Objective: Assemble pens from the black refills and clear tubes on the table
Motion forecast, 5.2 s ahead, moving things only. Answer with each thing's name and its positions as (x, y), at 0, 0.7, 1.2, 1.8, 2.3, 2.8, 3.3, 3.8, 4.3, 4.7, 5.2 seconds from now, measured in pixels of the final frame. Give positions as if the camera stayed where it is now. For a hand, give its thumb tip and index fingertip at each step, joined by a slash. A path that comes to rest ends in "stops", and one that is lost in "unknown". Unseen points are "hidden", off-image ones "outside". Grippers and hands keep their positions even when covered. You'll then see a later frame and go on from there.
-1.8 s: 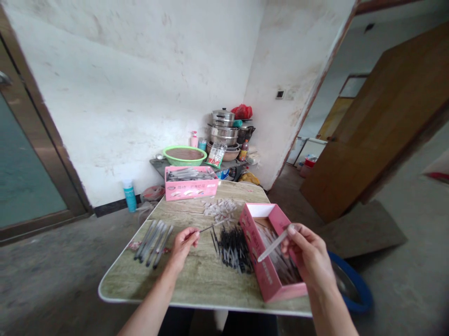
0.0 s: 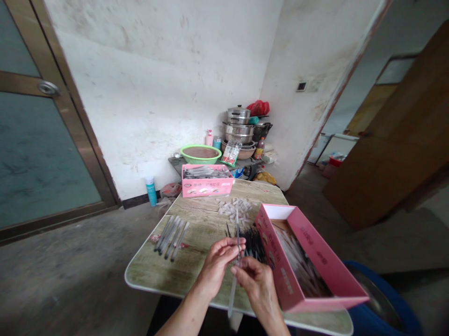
clear pen tube: (233, 290) (237, 284) (245, 262) (223, 248) stops
small black pen tip: hidden hidden hidden hidden hidden (244, 267) (243, 264) (240, 267) (236, 265) (235, 263) hidden
left hand: (238, 248)/(241, 242) (240, 258)/(241, 259) (230, 247)/(233, 257) (222, 242)/(226, 245) (221, 245)/(225, 248) (221, 244)/(224, 247) (223, 246)/(224, 247) stops
right hand: (234, 268)/(237, 275) (239, 267)/(240, 274) (255, 257)/(256, 257) (251, 269)/(247, 269) (247, 265)/(244, 269) (247, 266)/(245, 262) (245, 266)/(243, 262) (243, 268)/(242, 263) (237, 266)/(237, 267) stops

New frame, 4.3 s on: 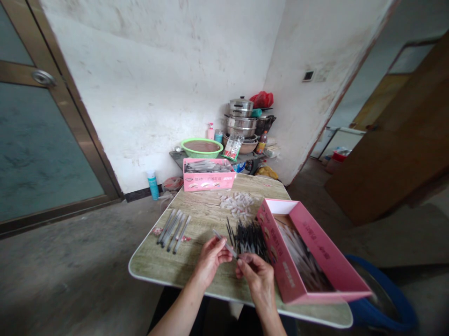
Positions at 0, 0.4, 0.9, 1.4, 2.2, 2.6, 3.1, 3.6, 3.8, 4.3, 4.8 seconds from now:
right hand: (239, 260)/(239, 261) (240, 259)/(240, 264) (241, 259)/(241, 262) (242, 256)/(240, 266) (241, 256)/(239, 268) (241, 256)/(239, 268) (244, 254)/(242, 271) (240, 256)/(239, 265) (242, 255)/(239, 270) (244, 254)/(238, 270) (243, 255)/(235, 268)

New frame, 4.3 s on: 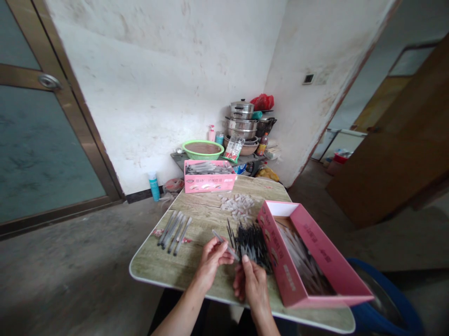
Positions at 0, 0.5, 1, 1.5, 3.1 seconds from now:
clear pen tube: (227, 246) (228, 249) (241, 246) (240, 247) (238, 250)
left hand: (227, 243)/(228, 243) (227, 244)/(228, 244) (230, 225)/(231, 222) (236, 220)/(238, 221) (225, 225)/(228, 224)
right hand: (244, 257)/(238, 272) (243, 257)/(236, 271) (250, 264)/(247, 283) (250, 266)/(245, 281) (248, 267)/(245, 287)

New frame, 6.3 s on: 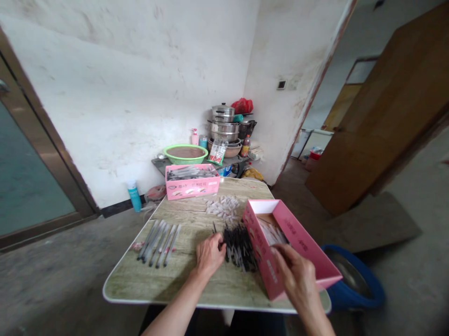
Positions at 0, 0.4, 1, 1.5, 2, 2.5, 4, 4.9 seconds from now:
clear pen tube: hidden hidden hidden (277, 215) (265, 221) (229, 251) (213, 244) (213, 243)
black pen refill: hidden (221, 243) (221, 241) (243, 243) (243, 255) hidden hidden hidden
left hand: (223, 245)/(222, 244) (224, 245)/(221, 244) (222, 242)/(221, 248) (236, 256)/(235, 261) (239, 261)/(237, 267) (230, 245)/(232, 249) (214, 241)/(216, 243) (215, 242)/(216, 243)
right hand: (272, 252)/(269, 253) (281, 244)/(280, 242) unknown

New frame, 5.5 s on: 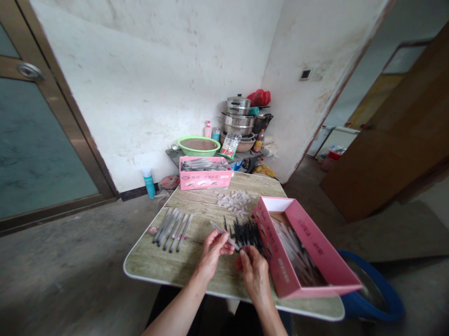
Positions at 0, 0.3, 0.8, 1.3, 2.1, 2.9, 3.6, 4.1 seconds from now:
clear pen tube: (225, 236) (226, 236) (225, 236) (225, 236) (224, 235) (236, 240) (235, 240) (233, 241)
left hand: (228, 236)/(228, 236) (228, 236)/(228, 235) (227, 235)/(228, 235) (227, 235)/(227, 235) (227, 235)/(227, 235) (224, 220)/(224, 217) (222, 213)/(221, 211) (216, 218)/(217, 216)
right hand: (244, 250)/(240, 256) (241, 250)/(240, 258) (243, 249)/(238, 261) (242, 249)/(238, 256) (241, 249)/(239, 262) (243, 255)/(243, 272) stops

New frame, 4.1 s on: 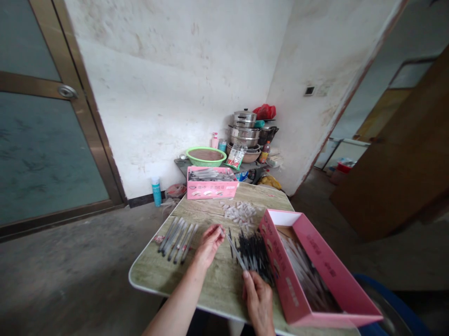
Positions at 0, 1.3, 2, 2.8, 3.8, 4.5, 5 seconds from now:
clear pen tube: (238, 255) (236, 258) (201, 238) hidden hidden hidden hidden
black pen refill: hidden (231, 243) (231, 243) (231, 243) (231, 243) (227, 253) (227, 256)
left hand: (221, 230)/(222, 228) (227, 234)/(228, 232) (203, 216)/(205, 214) (193, 227)/(195, 224) (233, 240)/(230, 238) (229, 245)/(230, 247) (234, 240)/(232, 240)
right hand: (246, 274)/(246, 293) (245, 275)/(242, 290) (246, 275)/(249, 292) (245, 274)/(247, 291) (252, 284)/(253, 304) unknown

